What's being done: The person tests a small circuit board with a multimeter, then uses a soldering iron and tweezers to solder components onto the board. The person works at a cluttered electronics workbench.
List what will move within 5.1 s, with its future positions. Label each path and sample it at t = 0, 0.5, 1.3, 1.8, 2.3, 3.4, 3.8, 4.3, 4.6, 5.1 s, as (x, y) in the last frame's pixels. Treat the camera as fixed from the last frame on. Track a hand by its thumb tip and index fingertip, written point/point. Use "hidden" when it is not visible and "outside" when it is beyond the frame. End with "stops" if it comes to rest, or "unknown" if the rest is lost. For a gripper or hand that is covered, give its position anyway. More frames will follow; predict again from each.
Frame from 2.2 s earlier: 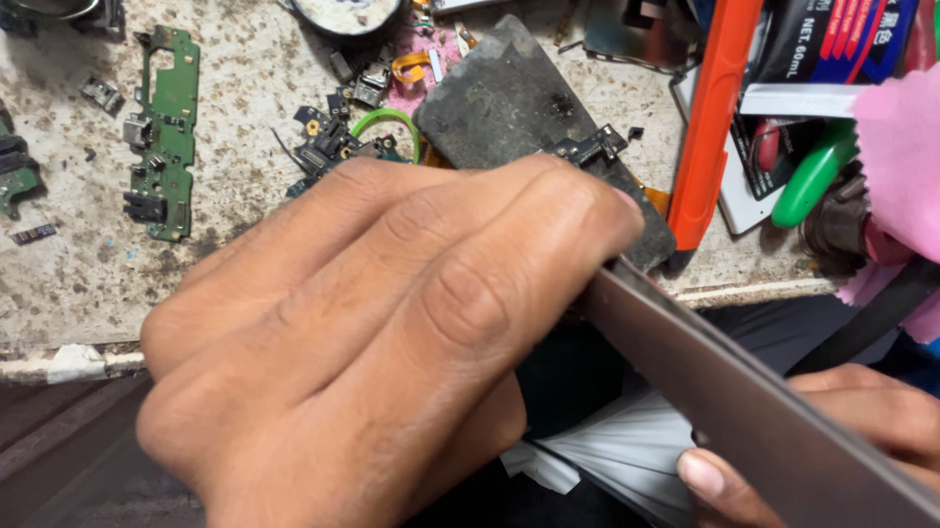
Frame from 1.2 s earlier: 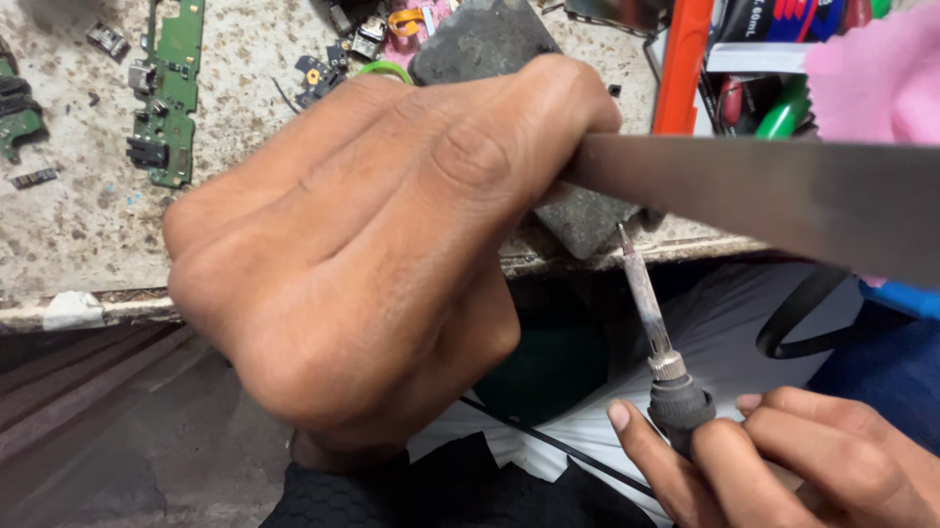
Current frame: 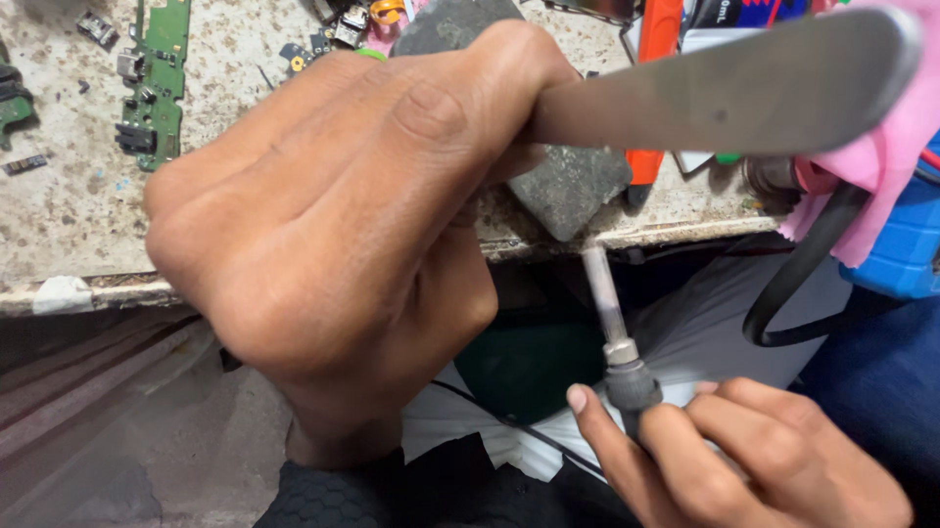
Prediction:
metal tweezers: (661, 106) (669, 97) (659, 90) (641, 92) (652, 88) (650, 88) (634, 77) (650, 43) hidden (601, 126)
blue-handled soldering iron: (637, 399) (689, 398) (698, 382) (659, 403) (691, 385) (766, 326) (752, 289) (737, 277) (752, 297) (760, 339)
left hand: (480, 193)/(532, 18) (475, 192)/(533, 34) (461, 180)/(526, 35) (447, 168)/(518, 26) (446, 162)/(524, 26) (433, 140)/(532, 12) (424, 138)/(540, 12) unknown
right hand: (650, 398)/(595, 396) (668, 431)/(705, 408) (677, 402)/(694, 388) (653, 414)/(630, 418) (670, 406)/(701, 390) (831, 358)/(792, 317) (744, 258)/(794, 192) (745, 291)/(747, 213) (756, 290)/(747, 226) (764, 333)/(755, 265)

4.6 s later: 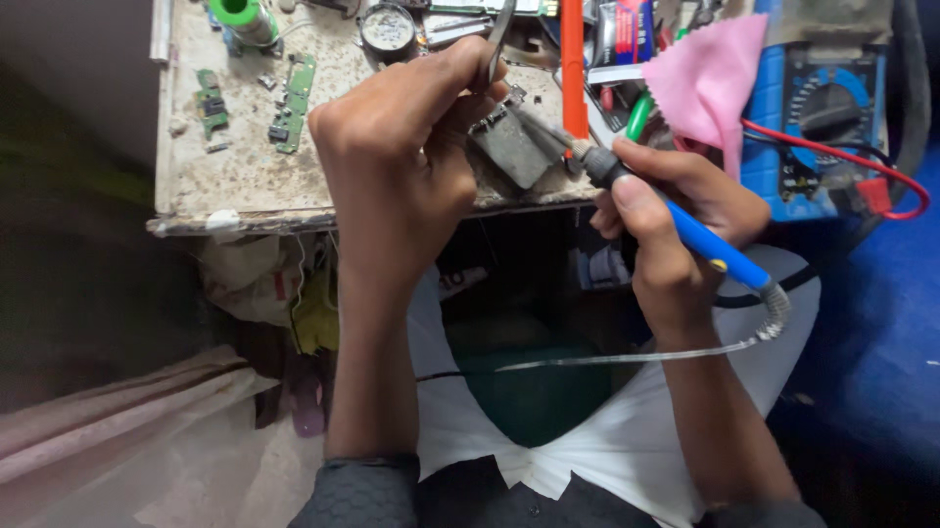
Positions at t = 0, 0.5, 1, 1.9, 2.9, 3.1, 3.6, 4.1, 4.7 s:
metal tweezers: (498, 40) (493, 63) (498, 54) (499, 22) (505, 18) (505, 11) (504, 16) (501, 31) (503, 33)
blue-handled soldering iron: (639, 197) (636, 204) (645, 213) (629, 207) (639, 208) (637, 207) (639, 212) stops
left hand: (470, 88)/(488, 60) (452, 122)/(498, 62) (458, 126)/(508, 70) (448, 105)/(502, 41) (461, 98)/(513, 43) (460, 96)/(515, 40) (473, 87)/(511, 52) (469, 102)/(514, 60) (485, 93)/(512, 66)
right hand: (634, 187)/(625, 160) (631, 193)/(617, 162) (642, 198)/(630, 165) (621, 192)/(618, 159) (624, 201)/(622, 163) (624, 199)/(622, 162) (622, 204)/(622, 166) stops

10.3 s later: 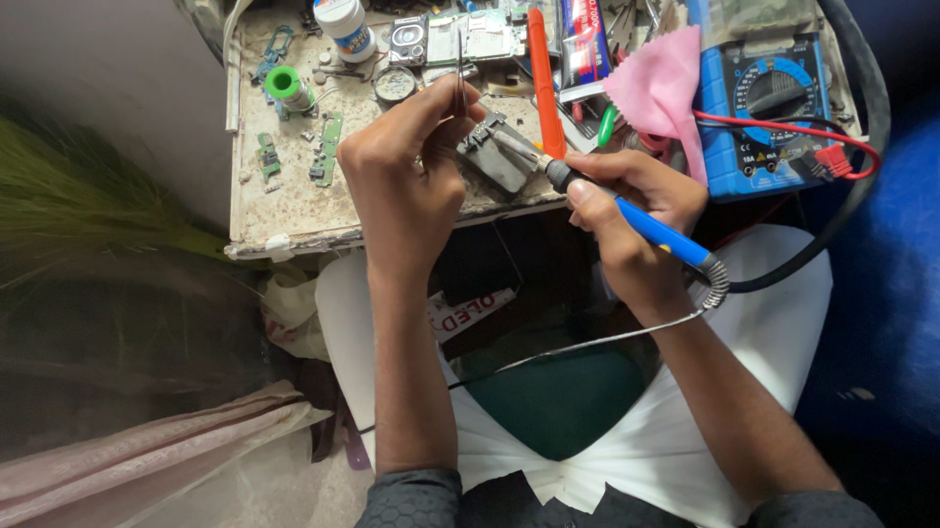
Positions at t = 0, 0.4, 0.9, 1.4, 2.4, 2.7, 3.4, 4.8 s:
metal tweezers: (460, 73) (461, 73) (460, 73) (461, 71) (459, 74) (460, 75) (460, 73) (464, 99)
right hand: (582, 187)/(573, 164) (578, 190)/(569, 167) (577, 186)/(568, 162) (575, 186)/(566, 161) (578, 184)/(569, 161) (578, 186)/(569, 161) (571, 190)/(564, 166) (583, 203)/(584, 184)

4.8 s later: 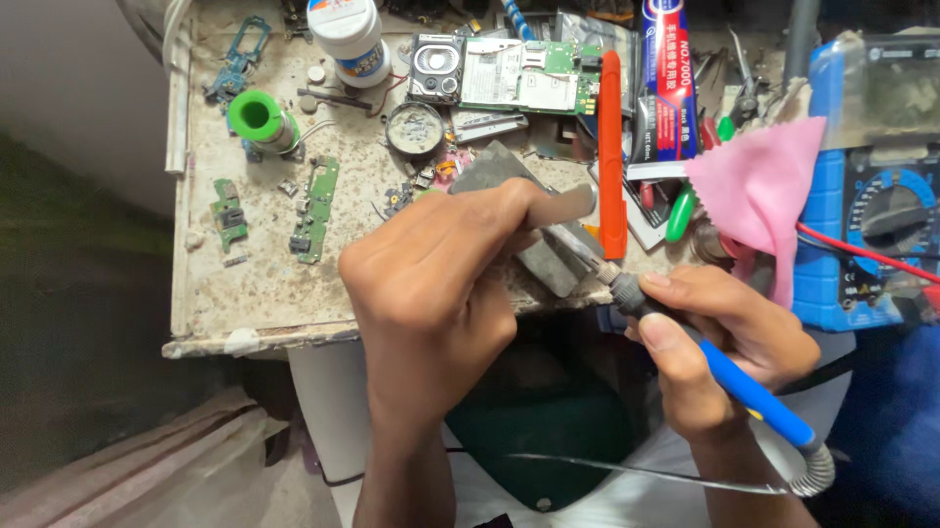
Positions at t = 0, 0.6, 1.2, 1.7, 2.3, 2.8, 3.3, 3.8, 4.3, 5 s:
metal tweezers: (546, 211) (549, 218) (553, 215) (553, 212) (548, 207) (557, 201) (554, 200) (549, 199) (560, 196) (557, 197)
left hand: (501, 238)/(540, 188) (508, 229)/(546, 199) (508, 229)/(544, 198) (505, 230)/(545, 197) (505, 220)/(536, 187) (495, 227)/(531, 183) (498, 227)/(528, 183) (498, 221)/(520, 183) (497, 226)/(527, 174) (499, 223)/(526, 173)

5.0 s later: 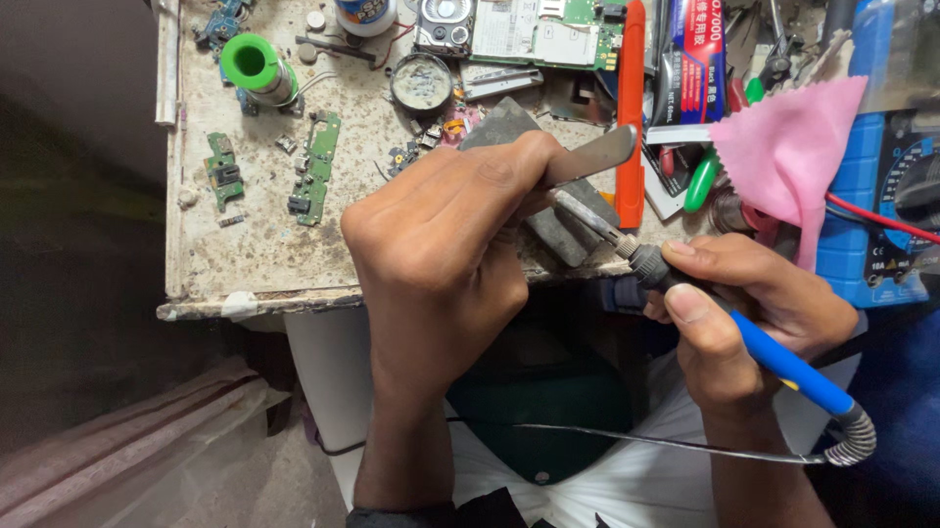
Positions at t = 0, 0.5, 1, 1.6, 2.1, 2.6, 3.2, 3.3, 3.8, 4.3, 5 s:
left hand: (510, 193)/(543, 136) (509, 187)/(537, 145) (509, 191)/(539, 149) (505, 196)/(538, 142) (505, 193)/(543, 142) (513, 188)/(541, 143) (499, 201)/(541, 137) (505, 196)/(542, 142) (503, 199)/(542, 144) (492, 205)/(540, 136) (498, 200)/(539, 139)

